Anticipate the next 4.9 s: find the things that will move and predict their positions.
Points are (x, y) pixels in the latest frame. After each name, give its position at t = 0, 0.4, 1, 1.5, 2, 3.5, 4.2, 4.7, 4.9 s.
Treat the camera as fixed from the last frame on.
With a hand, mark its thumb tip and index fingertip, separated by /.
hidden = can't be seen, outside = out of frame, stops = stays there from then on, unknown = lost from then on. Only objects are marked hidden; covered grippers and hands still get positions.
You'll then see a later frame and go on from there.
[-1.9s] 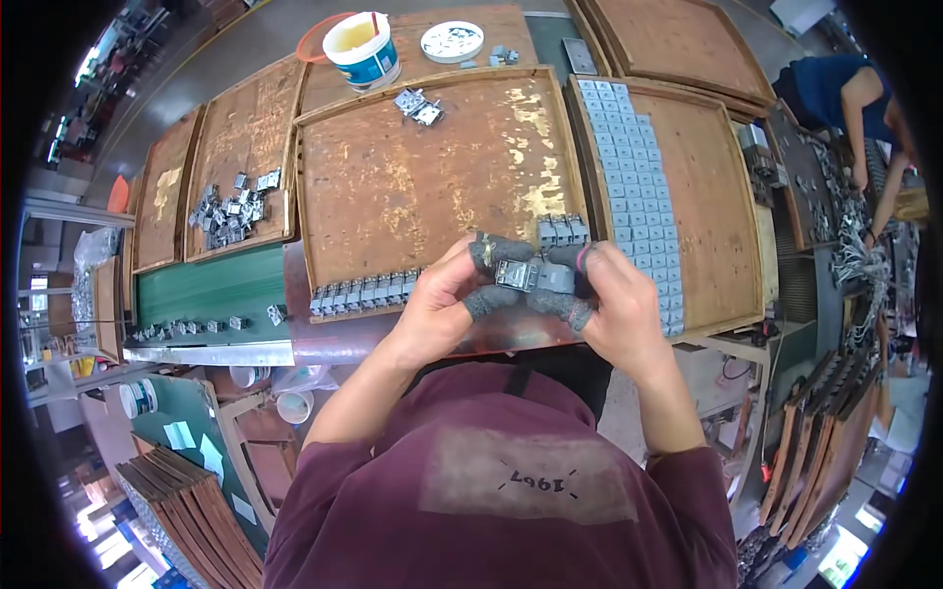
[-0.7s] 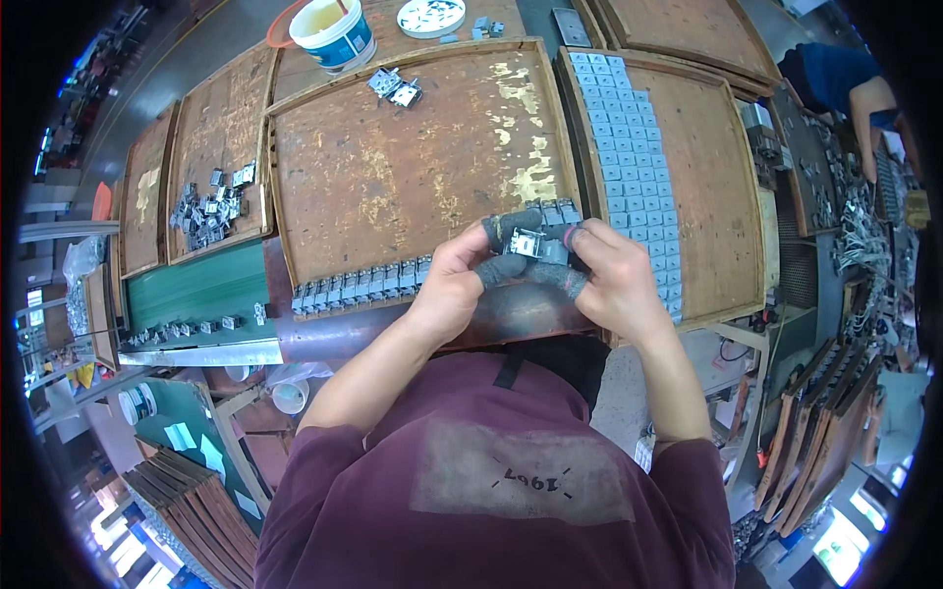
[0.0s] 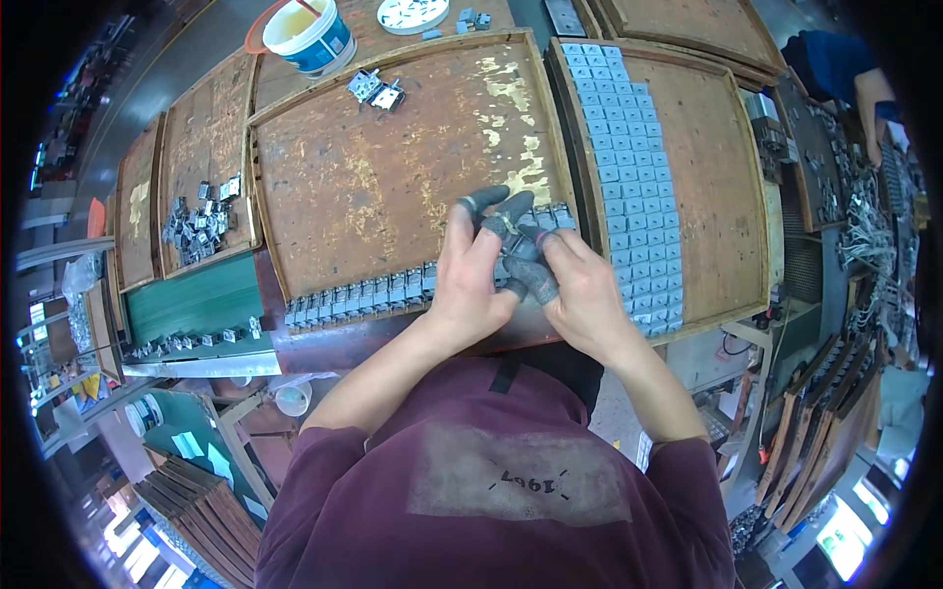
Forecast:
metal hinge body: (522, 247) (516, 237) (508, 222) (503, 214) (511, 225) stops
metal hinge body: (255, 325) (255, 325) (255, 325) (255, 325) (255, 325) (496, 277) (489, 244) (486, 230) (494, 230)
gray metal mounting plate: hidden hidden hidden hidden hidden (503, 301) (623, 149) (651, 111) (643, 102)
left hand: (517, 268)/(523, 201) (542, 290)/(539, 223) (551, 307)/(555, 236) (499, 235)/(503, 199) (442, 240)/(447, 211) (486, 302)/(495, 252) (532, 319)/(533, 257) (478, 244)/(487, 212) (481, 250)/(487, 221)
right hand: (524, 274)/(537, 243) (520, 284)/(532, 244) (529, 294)/(550, 269) (664, 108)/(662, 107) (702, 96)/(703, 87) (537, 292)/(525, 267) (507, 322)/(533, 288) (655, 105)/(655, 103) (639, 92)/(637, 92)

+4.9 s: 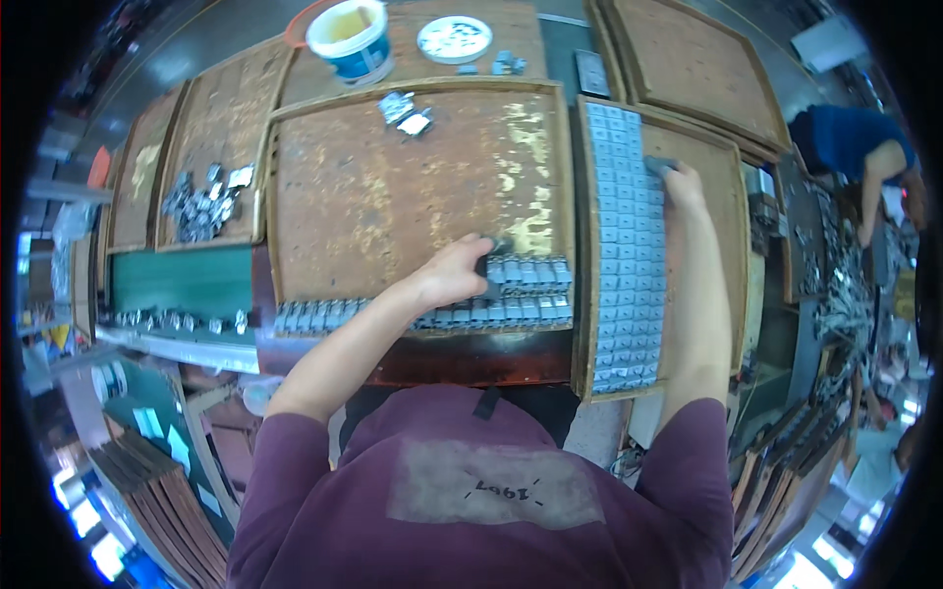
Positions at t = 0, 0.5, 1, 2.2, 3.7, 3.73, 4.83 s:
metal hinge body: (240, 320) (264, 307) (300, 291) (507, 325) (489, 270) (490, 267) (482, 275)
metal hinge body: (215, 324) (215, 324) (215, 324) (215, 324) (215, 324) (215, 324) (249, 288)
gray metal mounting plate: (654, 171) hidden hidden (657, 221) stops
gray metal mounting plate: hidden hidden (321, 292) (522, 326) (661, 185) (664, 185) hidden
left hand: (481, 288)/(491, 261) (254, 311)/(242, 297) (315, 296)/(304, 268) (495, 348)/(499, 288) (484, 276)/(492, 253) (486, 274)/(494, 251) (267, 306)/(260, 286)
right hand: (651, 160)/(649, 160) (673, 201)/(673, 183) (563, 291)/(567, 261) (536, 342)/(534, 313) (658, 174)/(660, 180) (664, 175)/(665, 182) (574, 284)/(578, 255)

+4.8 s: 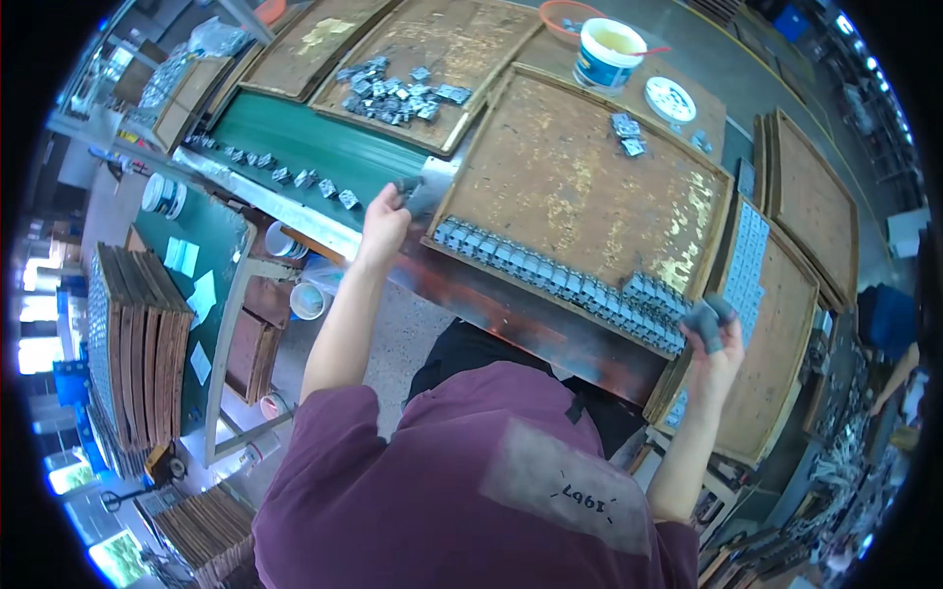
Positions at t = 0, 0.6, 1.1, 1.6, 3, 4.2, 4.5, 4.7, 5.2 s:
metal hinge body: (415, 183) (629, 319) (635, 318) hidden (632, 273) stops
metal hinge body: (623, 127) (623, 127) (623, 127) (623, 127) (615, 127) (661, 331) (666, 333) (661, 335) hidden
gray metal mounting plate: hidden (639, 331) (644, 327) hidden hidden (753, 334) stops
left hand: (419, 209)/(421, 189) (616, 333)/(640, 303) (616, 339)/(647, 296) (640, 368)/(675, 326) (604, 139)/(603, 118) (635, 339)/(656, 303) (630, 358)/(661, 306) (635, 354)/(669, 297) (635, 356)/(668, 317)
right hand: (705, 315)/(711, 297) (636, 340)/(654, 324) (647, 338)/(662, 322) (630, 360)/(640, 353) (773, 306)/(772, 296) (653, 353)/(677, 339) (658, 352)/(680, 339) (643, 353)/(672, 340) (638, 356)/(651, 351)

